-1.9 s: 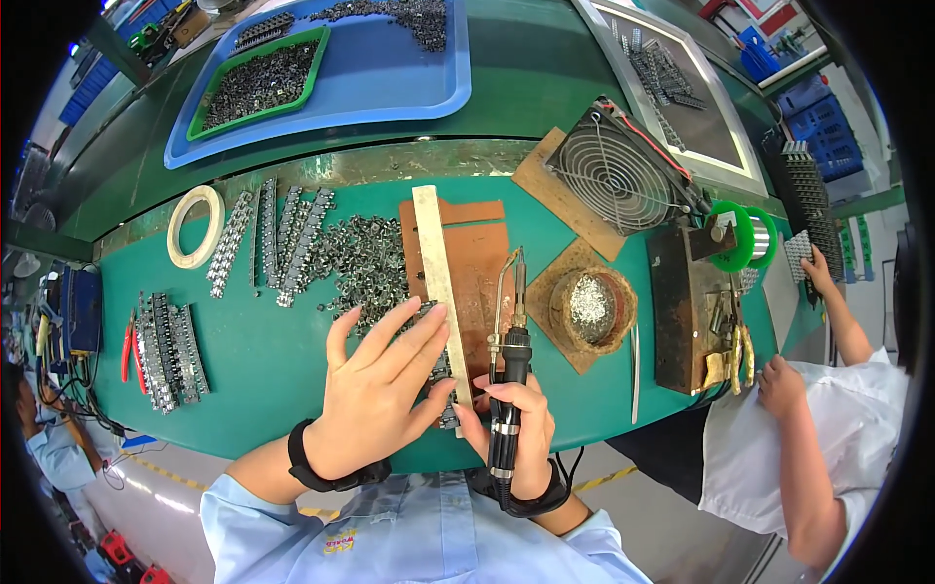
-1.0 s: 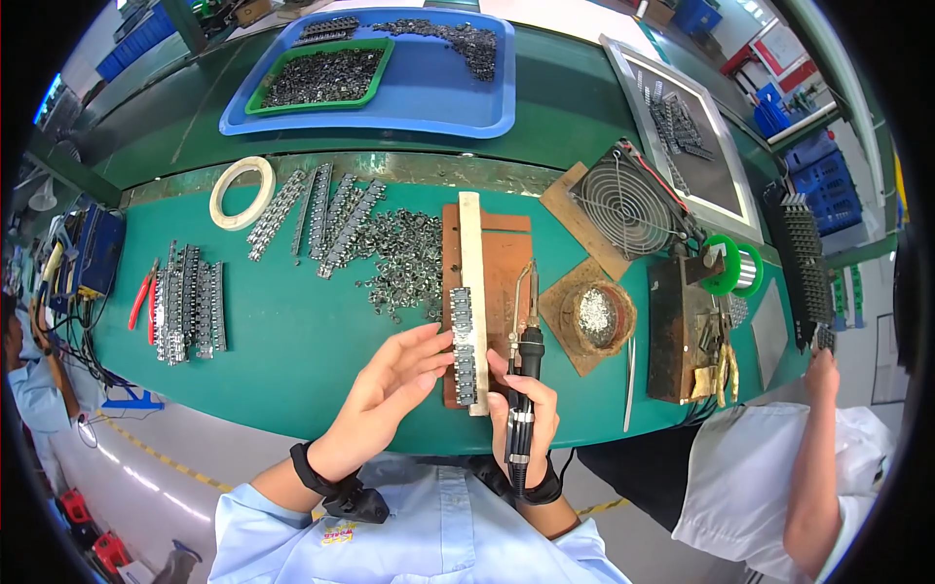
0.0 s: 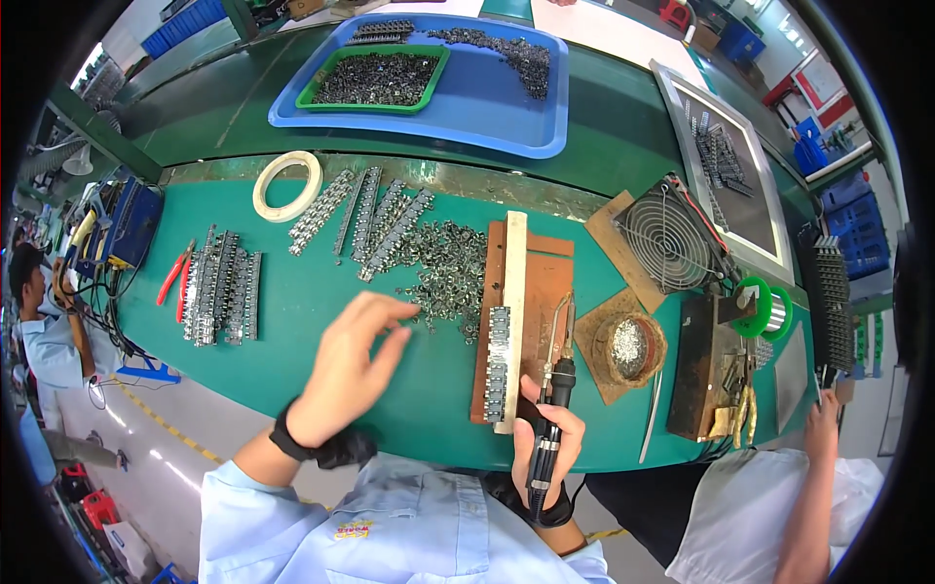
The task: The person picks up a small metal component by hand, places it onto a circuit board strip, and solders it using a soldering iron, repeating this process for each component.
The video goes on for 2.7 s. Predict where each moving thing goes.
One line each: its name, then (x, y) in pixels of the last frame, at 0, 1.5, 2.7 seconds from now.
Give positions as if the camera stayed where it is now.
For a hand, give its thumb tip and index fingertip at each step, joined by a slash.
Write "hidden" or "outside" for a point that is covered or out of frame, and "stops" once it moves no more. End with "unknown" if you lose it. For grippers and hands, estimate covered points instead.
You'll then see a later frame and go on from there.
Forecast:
left hand: (409, 342)/(416, 315) (478, 323)/(475, 319) (478, 324)/(477, 321)
right hand: (512, 419)/(542, 409) (545, 443)/(579, 408) (539, 450)/(574, 417)

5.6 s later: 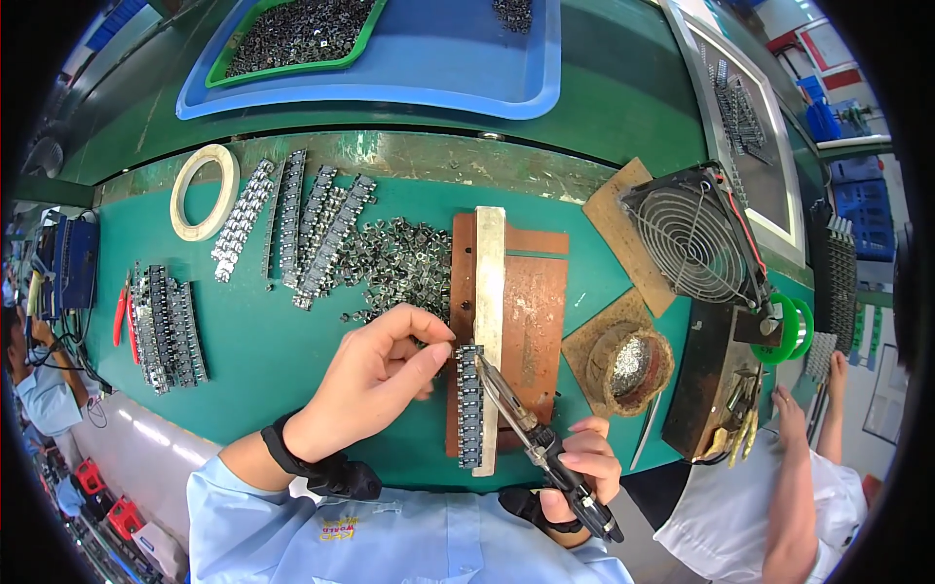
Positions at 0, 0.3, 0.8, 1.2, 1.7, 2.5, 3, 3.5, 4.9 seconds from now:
black soldering iron: (544, 445) (540, 448) (538, 446) (534, 445) (533, 447) (534, 448) (550, 444) (612, 470) (536, 442)
right hand: (532, 491)/(568, 455) (530, 490)/(565, 457) (528, 490)/(562, 456) (522, 496)/(557, 456) (520, 494)/(554, 455) (524, 497)/(558, 460) (536, 490)/(571, 457) (581, 505)/(622, 485) (527, 490)/(563, 450)

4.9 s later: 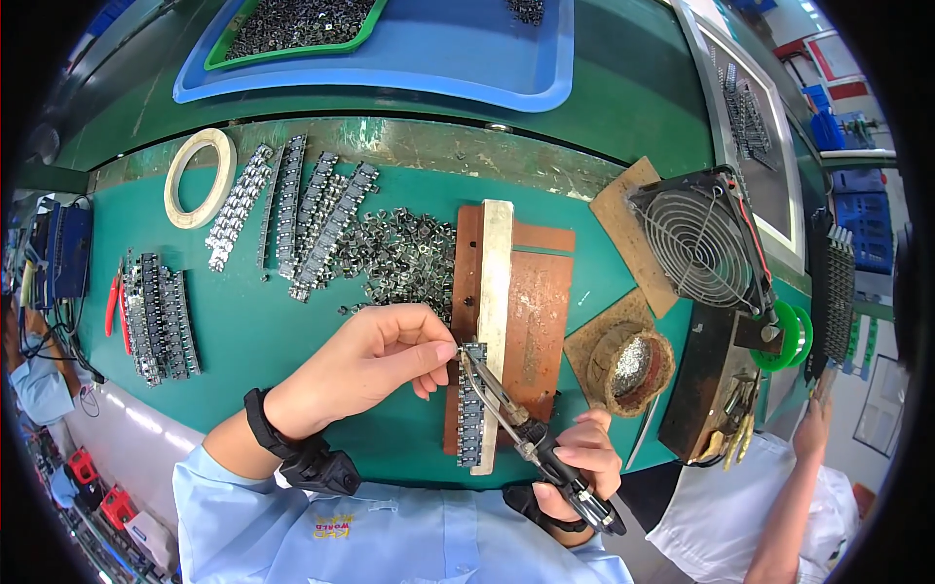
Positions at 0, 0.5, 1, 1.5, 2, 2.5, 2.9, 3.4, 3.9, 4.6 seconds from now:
black soldering iron: (536, 441) (537, 443) (553, 447) (579, 431) (581, 433) (580, 434) (574, 432) (574, 432) (571, 435) (544, 451)
small metal component: hidden hidden hidden hidden (437, 369) (440, 366) (444, 369) (455, 364) stops
left hand: (452, 349)/(451, 360) (450, 348)/(450, 359) (449, 349)/(450, 359) (451, 346)/(450, 358) (384, 334)/(382, 326) (423, 371)/(425, 359) (435, 367)/(438, 359) (443, 365)/(443, 348) (449, 365)/(446, 340) (452, 364)/(445, 349)
right hand: (525, 489)/(563, 449) (528, 492)/(563, 453) (532, 493)/(574, 460) (563, 484)/(601, 445) (548, 478)/(611, 444) (552, 476)/(606, 444) (551, 477)/(600, 447) (548, 480)/(598, 448) (544, 485)/(597, 452) (524, 493)/(579, 467)

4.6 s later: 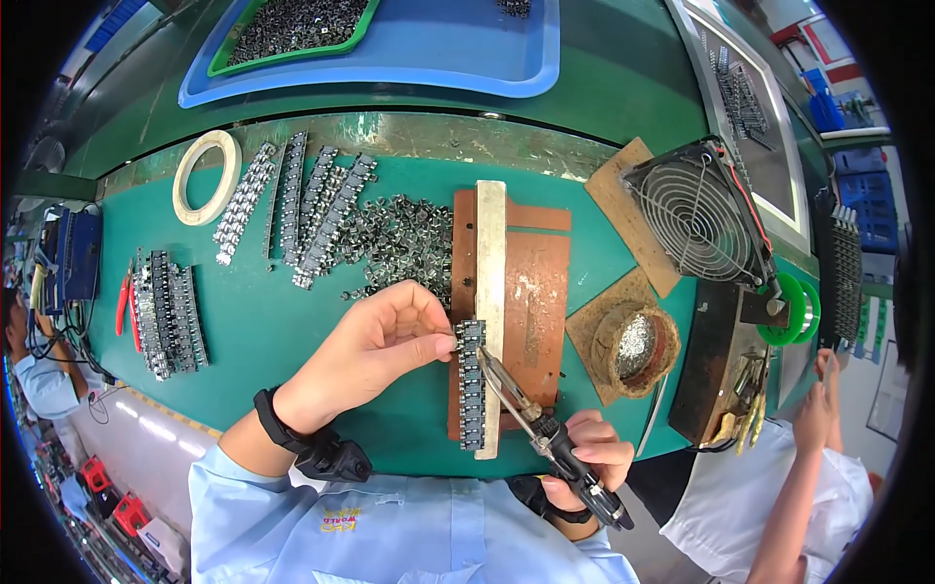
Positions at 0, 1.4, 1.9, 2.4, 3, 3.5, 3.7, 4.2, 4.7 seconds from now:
black soldering iron: (549, 435) (537, 434) (544, 435) (539, 436) (573, 417) (581, 418) (586, 415) (575, 413) (569, 423)
small metal component: hidden hidden hidden hidden hidden hidden hidden (444, 339) (457, 358)
right hand: (530, 479)/(586, 450) (521, 483)/(567, 447) (527, 480)/(575, 447) (521, 480)/(569, 448) (551, 471)/(597, 433) (568, 447)/(595, 435) (573, 442)/(602, 430) (558, 453)/(596, 422) (550, 471)/(592, 435)

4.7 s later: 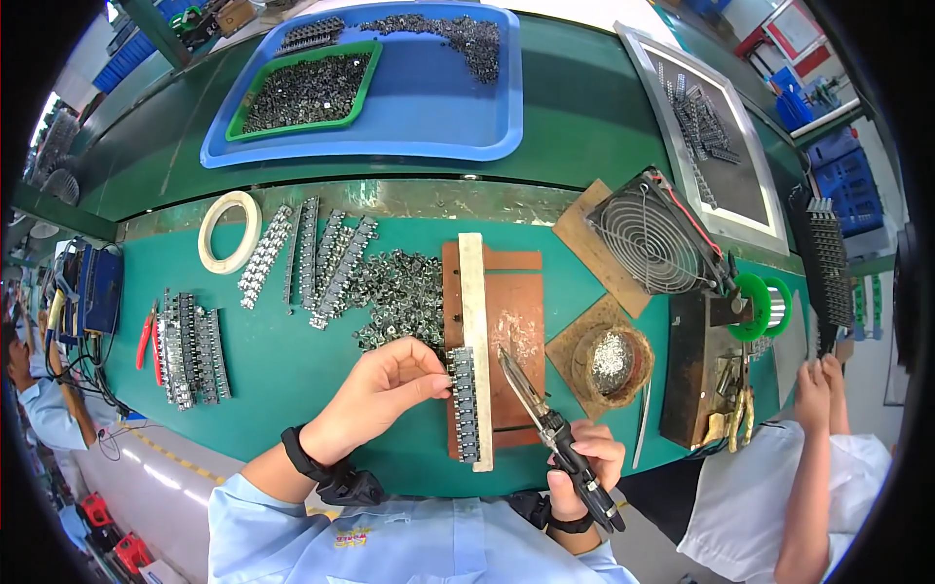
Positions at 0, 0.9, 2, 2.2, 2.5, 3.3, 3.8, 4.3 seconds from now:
black soldering iron: (557, 434) (554, 436) (532, 461) (530, 459) (530, 459) (526, 458) (611, 451) (531, 463)
right hand: (543, 478)/(579, 444) (538, 477)/(575, 447) (522, 503)/(558, 471) (520, 504)/(557, 469) (518, 499)/(555, 465) (514, 500)/(549, 464) (583, 489)/(627, 472) (521, 503)/(554, 471)

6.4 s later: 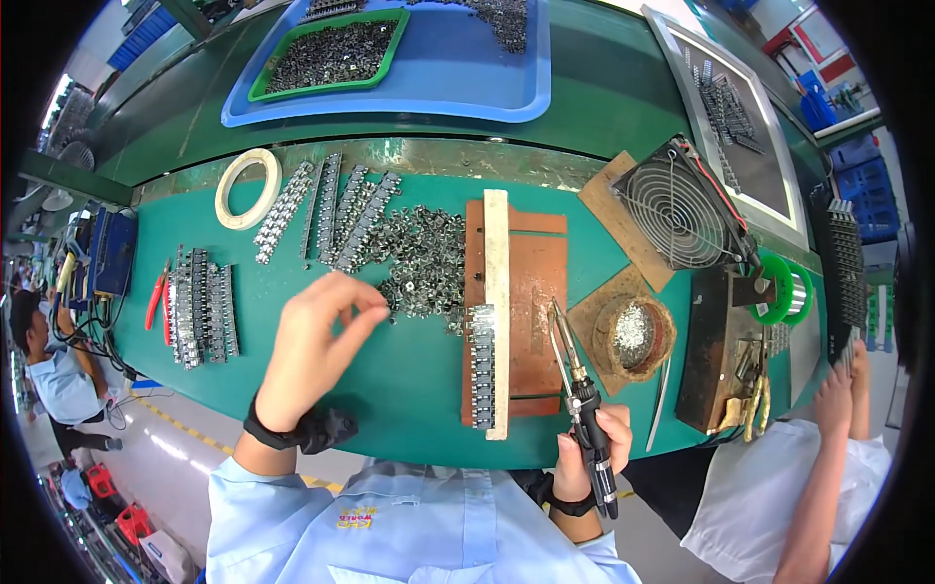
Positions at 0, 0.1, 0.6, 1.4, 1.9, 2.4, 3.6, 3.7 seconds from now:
black soldering iron: (583, 401) (581, 400) (579, 402) (577, 402) (577, 402) (578, 403) (568, 435) (564, 436)
small metal component: (392, 321) (390, 321) (403, 324) (415, 335) (454, 351) (466, 351) stops
left hand: (373, 305)/(367, 295) (382, 329)/(378, 318) (390, 331)/(394, 325) (405, 346)/(403, 335) (449, 354)/(448, 340) (458, 353)/(453, 334) (464, 356)/(459, 347) (465, 357)/(459, 346)
right hand: (553, 437)/(597, 413) (550, 438)/(592, 413) (549, 440)/(591, 412) (552, 440)/(591, 412) (550, 441)/(593, 410) (550, 441)/(592, 412) (546, 481)/(587, 442) (543, 482)/(584, 443)

